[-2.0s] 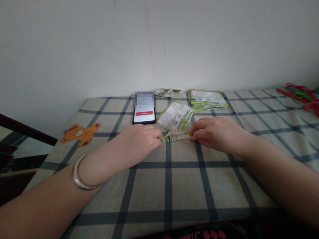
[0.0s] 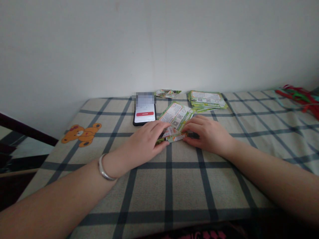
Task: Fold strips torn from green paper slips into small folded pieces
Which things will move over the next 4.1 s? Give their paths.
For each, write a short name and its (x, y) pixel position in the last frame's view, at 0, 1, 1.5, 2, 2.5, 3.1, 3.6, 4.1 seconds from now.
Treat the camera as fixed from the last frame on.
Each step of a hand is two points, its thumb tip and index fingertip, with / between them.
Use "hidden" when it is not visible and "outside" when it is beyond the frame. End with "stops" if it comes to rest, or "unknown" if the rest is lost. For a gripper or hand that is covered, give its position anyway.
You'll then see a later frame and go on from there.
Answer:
left hand: (167, 141)/(170, 127) (166, 140)/(170, 136) (170, 140)/(171, 137) (171, 136)/(171, 133) (170, 138)/(171, 137) (172, 141)/(171, 143) (171, 139)/(170, 142) (172, 140)/(169, 144)

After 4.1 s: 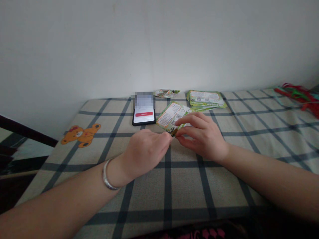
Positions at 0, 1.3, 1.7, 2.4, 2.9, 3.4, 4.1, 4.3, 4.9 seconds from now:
folded green and white paper piece: (172, 133) (172, 134) (173, 135) (171, 136) (172, 136) (170, 134) (169, 132) (170, 129) (176, 126)
left hand: (168, 139)/(166, 143) (168, 140)/(166, 143) (168, 140)/(167, 142) (171, 138)/(167, 139) (169, 138)/(167, 141) (168, 135)/(166, 133) (167, 134)/(165, 132) (165, 133)/(166, 129) (166, 139)/(172, 117)
right hand: (178, 136)/(178, 136) (180, 134)/(180, 133) (178, 136)/(177, 134) (180, 136)/(178, 139) (184, 139)/(184, 140) (183, 135)/(184, 136) (179, 132)/(182, 134) (181, 129)/(185, 131) (184, 121)/(187, 123)

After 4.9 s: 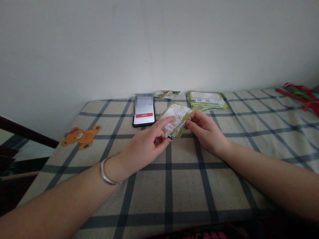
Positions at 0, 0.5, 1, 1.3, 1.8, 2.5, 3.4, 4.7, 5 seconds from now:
folded green and white paper piece: (176, 127) (174, 135) (171, 147) (171, 150) (173, 141) (171, 136) (169, 135) (172, 136) (172, 136)
left hand: (167, 140)/(172, 119) (166, 138)/(176, 126) (165, 140)/(177, 138) (168, 140)/(174, 141) (165, 138)/(168, 138) (165, 138)/(164, 137) (168, 135)/(166, 135) (170, 141)/(167, 144) (170, 142)/(166, 147)
right hand: (185, 122)/(187, 125) (182, 126)/(186, 126) (177, 133)/(179, 131) (176, 134)/(172, 129) (178, 132)/(174, 128) (179, 137)/(179, 138) (181, 134)/(179, 134) (178, 139)/(178, 138) (177, 140)/(177, 139)

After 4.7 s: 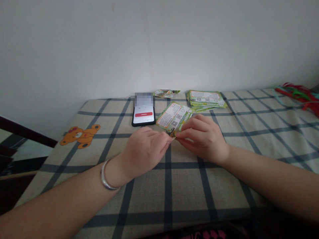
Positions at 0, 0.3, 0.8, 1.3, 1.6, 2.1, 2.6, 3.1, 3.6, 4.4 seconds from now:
left hand: (170, 141)/(167, 144) (170, 141)/(166, 146) (170, 142)/(166, 146) (170, 143)/(165, 148) (171, 143)/(166, 148) (172, 143)/(164, 148) (172, 143)/(164, 145) (170, 140)/(167, 139) (170, 139)/(168, 139) (164, 135)/(159, 138)
right hand: (179, 138)/(179, 138) (178, 139)/(178, 139) (177, 139)/(178, 139) (177, 139)/(178, 137) (178, 139)/(176, 137) (179, 136)/(180, 134) (179, 136)/(180, 136) (179, 135)/(178, 134) (178, 138)/(176, 139) (184, 133)/(179, 135)

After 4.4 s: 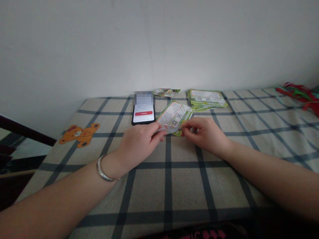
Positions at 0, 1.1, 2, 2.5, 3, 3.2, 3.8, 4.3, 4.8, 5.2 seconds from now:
folded green and white paper piece: (169, 131) (169, 133) (171, 133) (172, 134) (172, 135) (173, 135) (173, 137) (162, 134) (159, 133) (171, 129)
left hand: (164, 133)/(159, 136) (167, 134)/(166, 135) (167, 134)/(167, 136) (168, 135)/(168, 137) (169, 137)/(169, 138) (172, 137)/(170, 138) (170, 137)/(171, 140) (169, 134)/(170, 138) (166, 131)/(168, 135) (165, 131)/(167, 122)
right hand: (184, 131)/(179, 133) (178, 134)/(177, 137) (176, 135)/(174, 135) (174, 135)/(174, 136) (177, 136)/(177, 137) (177, 137)/(178, 138) (178, 139)/(179, 139) (178, 134)/(177, 135) (176, 132)/(175, 133) (181, 122)/(184, 125)

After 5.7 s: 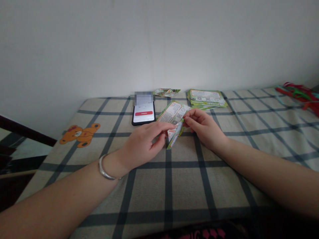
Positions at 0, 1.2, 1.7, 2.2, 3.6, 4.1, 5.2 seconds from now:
folded green and white paper piece: (174, 133) (173, 133) (169, 133) (167, 132) (171, 134) (169, 135) (163, 136)
left hand: (164, 134)/(175, 129) (162, 129)/(165, 128) (171, 136)/(168, 133) (166, 135)/(166, 133) (168, 135)/(170, 137) (170, 136)/(172, 137) (168, 137)/(170, 140)
right hand: (184, 117)/(186, 119) (175, 142)/(174, 135) (177, 133)/(176, 134) (177, 130)/(176, 131) (175, 136)/(177, 139) (178, 137)/(180, 140) (180, 139)/(178, 140)

